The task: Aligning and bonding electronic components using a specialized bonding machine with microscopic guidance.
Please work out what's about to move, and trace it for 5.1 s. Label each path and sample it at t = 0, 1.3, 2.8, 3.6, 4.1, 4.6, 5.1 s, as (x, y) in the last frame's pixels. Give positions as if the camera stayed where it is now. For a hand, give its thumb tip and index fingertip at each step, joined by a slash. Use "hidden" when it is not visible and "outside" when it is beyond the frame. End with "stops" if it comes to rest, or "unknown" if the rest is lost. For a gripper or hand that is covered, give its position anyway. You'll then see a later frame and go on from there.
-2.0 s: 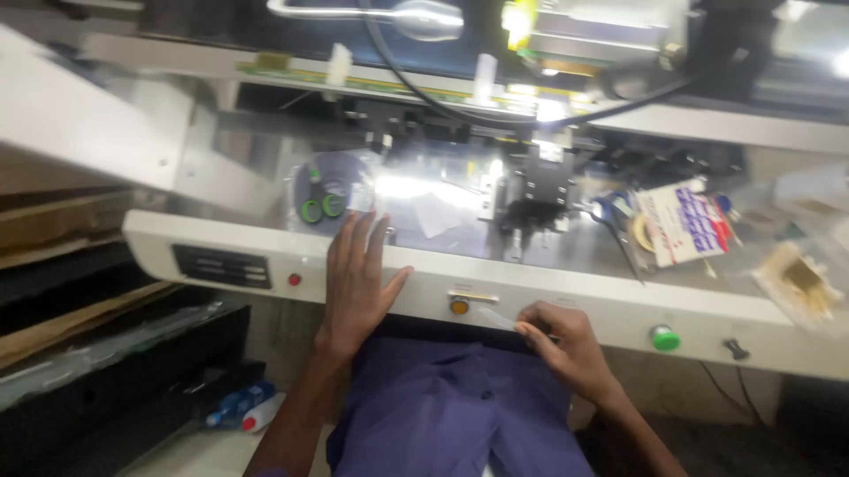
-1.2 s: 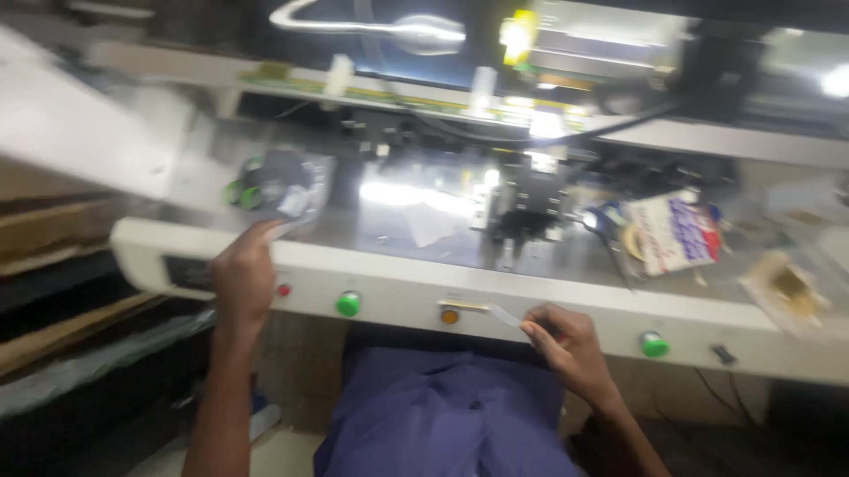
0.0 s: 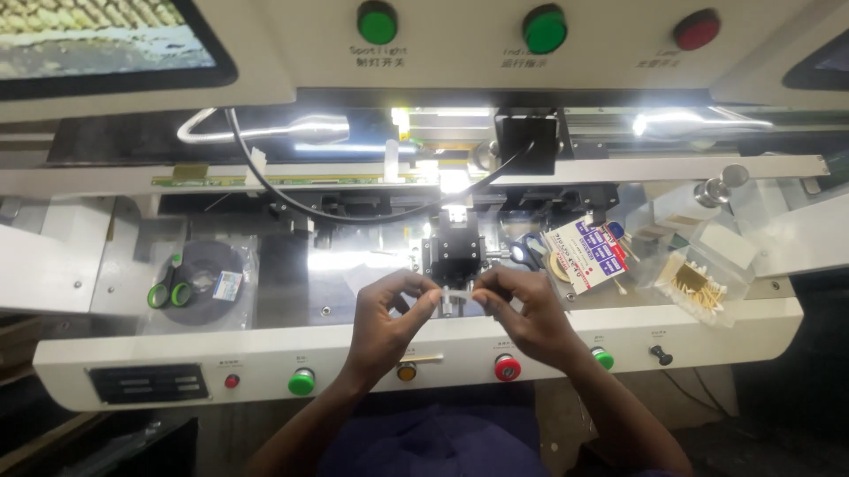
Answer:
dark blue-handled scissors: (528, 253) hidden (575, 234) outside hidden hidden hidden
translucent film strip: (455, 293) (451, 276) hidden hidden hidden hidden hidden
left hand: (437, 292)/(440, 293) (426, 273)/(424, 277) (372, 304)/(380, 302) unknown
right hand: (473, 291)/(469, 299) (479, 267)/(474, 281) (594, 269)/(581, 283) outside unknown

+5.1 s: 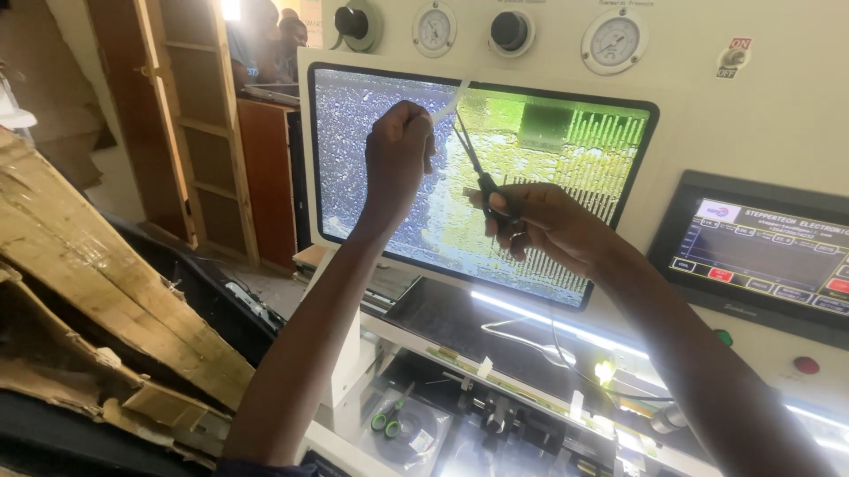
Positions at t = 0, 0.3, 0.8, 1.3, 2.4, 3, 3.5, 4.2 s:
dark blue-handled scissors: (487, 186) (467, 141) (458, 123) (467, 150) (534, 457) stops
translucent tape strip: (447, 107) (426, 98) (417, 91) (406, 105) (561, 451) (655, 454) (673, 460) hidden
left hand: (424, 128)/(438, 133) (404, 121)/(417, 124) (395, 111)/(409, 117) (385, 120)/(393, 135) (546, 470)/(543, 474) (627, 468)/(630, 473) outside (593, 424)/(610, 413)
right hand: (496, 201)/(479, 214) (473, 149)/(459, 179) (463, 135)/(456, 156) (470, 172)/(459, 165) outside/(551, 465) outside/(660, 472) outside (680, 433)/(674, 443)

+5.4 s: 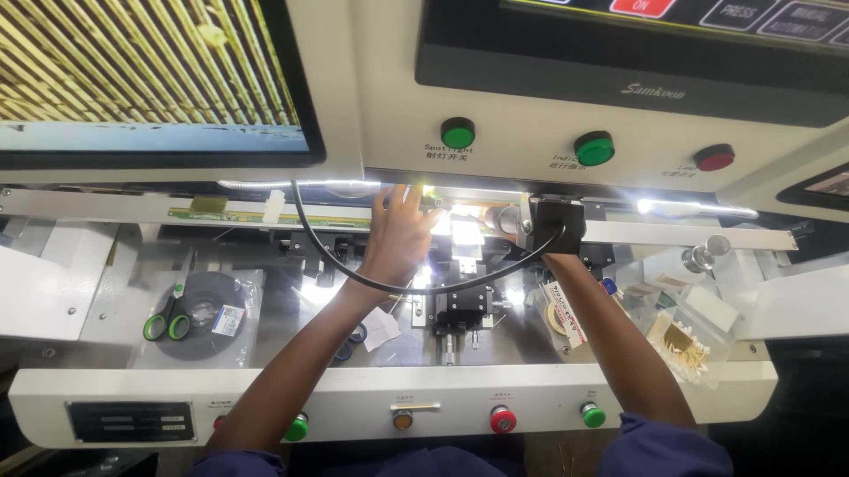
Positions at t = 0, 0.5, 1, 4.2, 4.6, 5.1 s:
right hand: (573, 272)/(565, 273) (576, 284)/(570, 282) (513, 212)/(507, 208) (500, 282)/(497, 304) (500, 283)/(497, 303) (496, 288)/(487, 303)

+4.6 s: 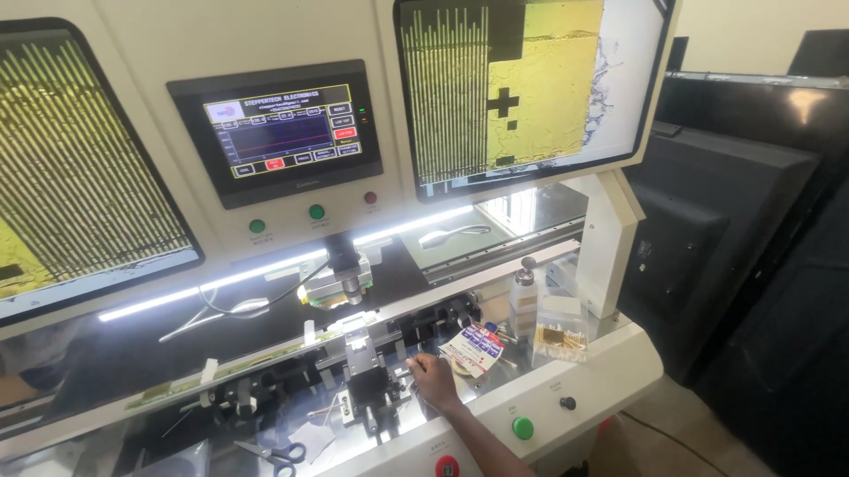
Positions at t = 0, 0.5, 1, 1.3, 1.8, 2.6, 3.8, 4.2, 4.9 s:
short silver micrometer knob: (405, 370) (403, 372) (407, 373) (410, 376) (393, 381) (400, 379) (419, 363) (424, 358) (417, 364)
long silver micrometer knob: (373, 423) (373, 423) (373, 423) (373, 423) (358, 427) (367, 421) (381, 405) stops
right hand: (407, 359)/(413, 375) (404, 363)/(408, 381) (407, 365)/(414, 383) (408, 368)/(408, 378) (394, 370)/(398, 389) (401, 367)/(408, 385) (416, 352)/(419, 364) (423, 346)/(429, 363) (418, 348)/(427, 372)

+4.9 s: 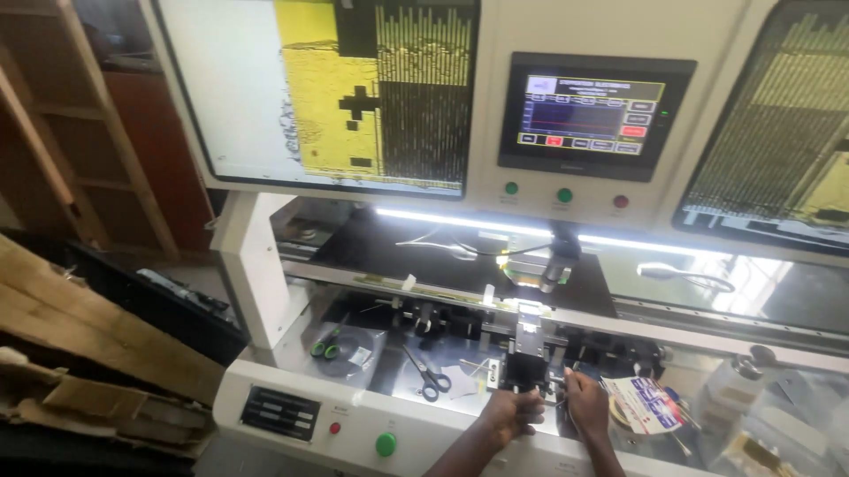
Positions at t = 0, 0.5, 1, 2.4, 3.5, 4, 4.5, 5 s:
right hand: (569, 367)/(568, 393) (560, 369)/(553, 384) (564, 366)/(556, 380) (565, 366)/(559, 381) (571, 365)/(567, 381) (570, 365)/(567, 379) (571, 369)/(564, 373) (569, 367)/(563, 373)

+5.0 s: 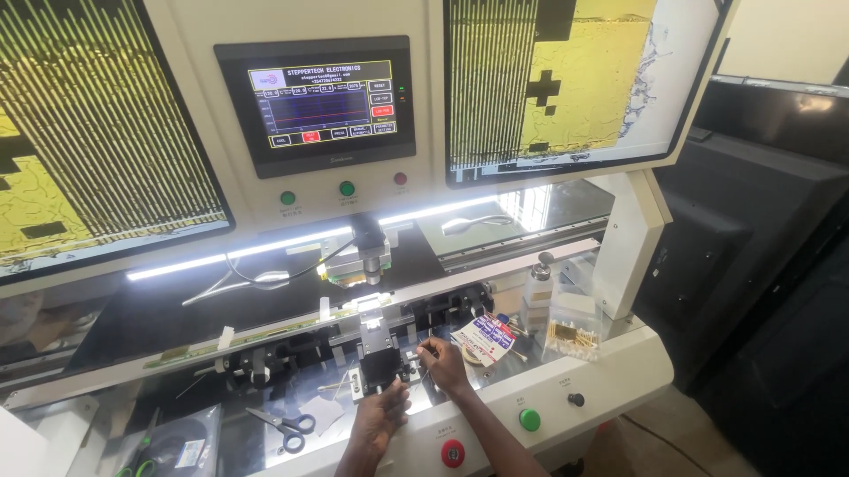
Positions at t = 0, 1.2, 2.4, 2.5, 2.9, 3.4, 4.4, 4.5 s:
left hand: (400, 382)/(405, 387) (395, 377)/(400, 382) (399, 380)/(405, 386) (400, 380)/(406, 385) (395, 382)/(406, 388) (380, 387)/(395, 400) stops

